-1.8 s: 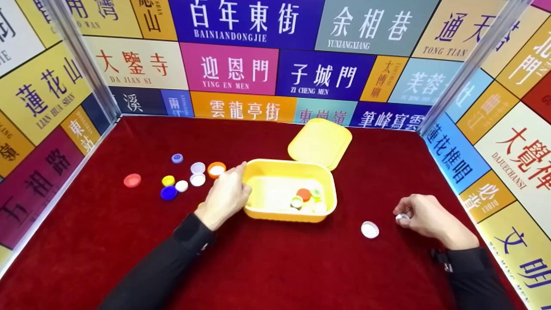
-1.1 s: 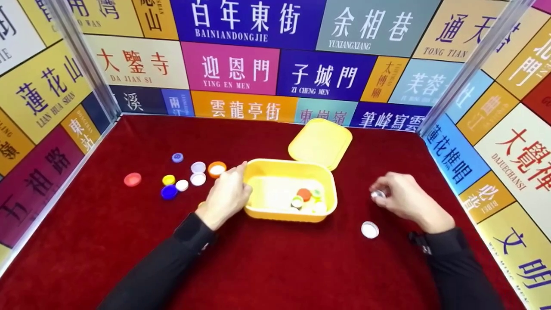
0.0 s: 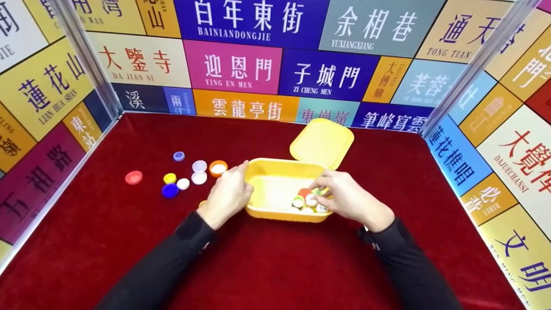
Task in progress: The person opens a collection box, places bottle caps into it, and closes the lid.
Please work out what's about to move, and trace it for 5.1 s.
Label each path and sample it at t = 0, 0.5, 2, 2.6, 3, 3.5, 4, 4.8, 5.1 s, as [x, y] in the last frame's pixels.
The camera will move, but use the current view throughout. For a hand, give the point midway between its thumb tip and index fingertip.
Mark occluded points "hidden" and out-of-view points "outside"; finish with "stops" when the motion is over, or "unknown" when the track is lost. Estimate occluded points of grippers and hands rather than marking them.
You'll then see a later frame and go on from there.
white bottle cap: [370, 230] [370, 230] [370, 230] [370, 230] [369, 230] [367, 226] [355, 199] [308, 194] hidden
right hand: [316, 191] [319, 188] [359, 187] [368, 226] [371, 230] [367, 223] [356, 197] [307, 192] [308, 192]

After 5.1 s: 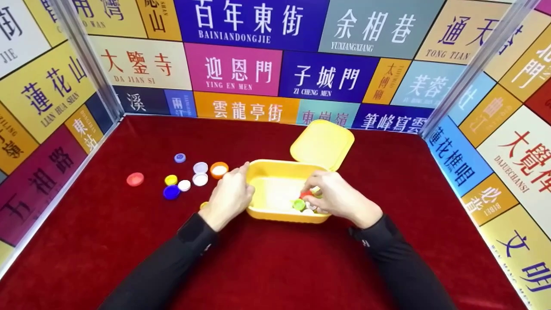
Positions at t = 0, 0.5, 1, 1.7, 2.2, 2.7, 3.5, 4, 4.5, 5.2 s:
orange bottle cap with white center: [220, 170] [220, 170] [220, 170] [220, 170] [221, 170] [222, 170] [222, 174] [232, 163] [261, 186] [261, 197]
left hand: [254, 169] [254, 169] [254, 169] [254, 169] [239, 149] [231, 164] [230, 169] [243, 156] [272, 183] [266, 176]
right hand: [309, 193] [309, 191] [318, 175] [331, 175] [332, 175] [332, 174] [331, 177] [329, 183] stops

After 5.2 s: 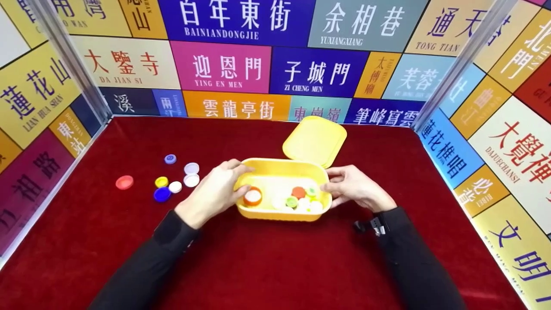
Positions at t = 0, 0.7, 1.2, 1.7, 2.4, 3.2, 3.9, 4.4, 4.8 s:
pinkish-red bottle cap: [227, 200] [227, 200] [227, 199] [224, 189] [256, 188] [271, 207] stops
left hand: [257, 175] [239, 173] [237, 197] [234, 188] [268, 187] [273, 186] [240, 159] [214, 160] [206, 166]

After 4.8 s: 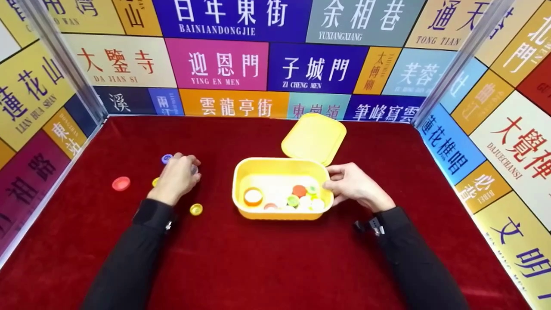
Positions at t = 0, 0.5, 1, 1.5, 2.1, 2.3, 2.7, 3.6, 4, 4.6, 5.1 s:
translucent white bottle cap: [195, 170] [194, 169] [205, 164] [236, 173] [249, 180] hidden hidden hidden hidden hidden hidden
small blue bottle cap with white print: [166, 158] [166, 158] [166, 158] [166, 158] [166, 158] [166, 158] [166, 158] hidden hidden [174, 165] [177, 164]
left hand: [204, 166] [203, 165] [217, 157] [251, 166] [259, 177] [259, 177] [256, 174] [207, 148] [186, 155] [183, 162] [186, 160]

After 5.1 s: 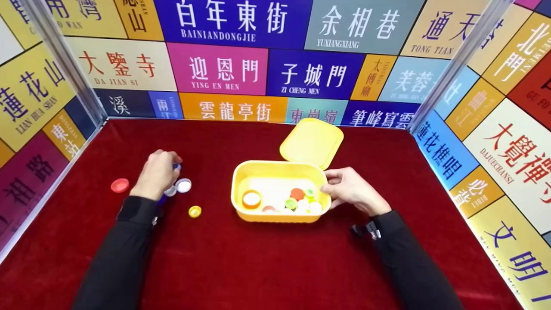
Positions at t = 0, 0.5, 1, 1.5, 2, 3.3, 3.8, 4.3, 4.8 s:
small blue bottle cap with white print: [176, 166] [199, 162] [232, 168] [256, 190] [267, 194] stops
left hand: [185, 162] [211, 158] [244, 164] [267, 187] [268, 189] [220, 170] [195, 180] stops

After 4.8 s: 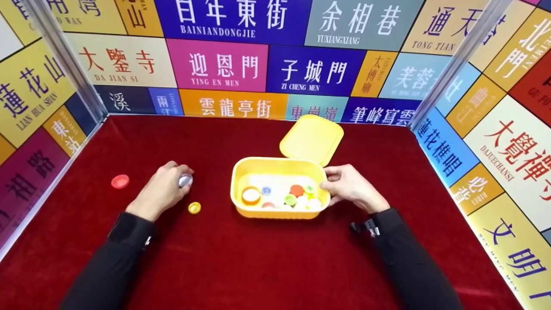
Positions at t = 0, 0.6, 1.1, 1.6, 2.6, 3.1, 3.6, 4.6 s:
white bottle cap: [185, 180] [221, 167] [250, 175] [249, 177] stops
left hand: [197, 176] [234, 162] [261, 170] [261, 173] [230, 162] [185, 149] [140, 157] [134, 171]

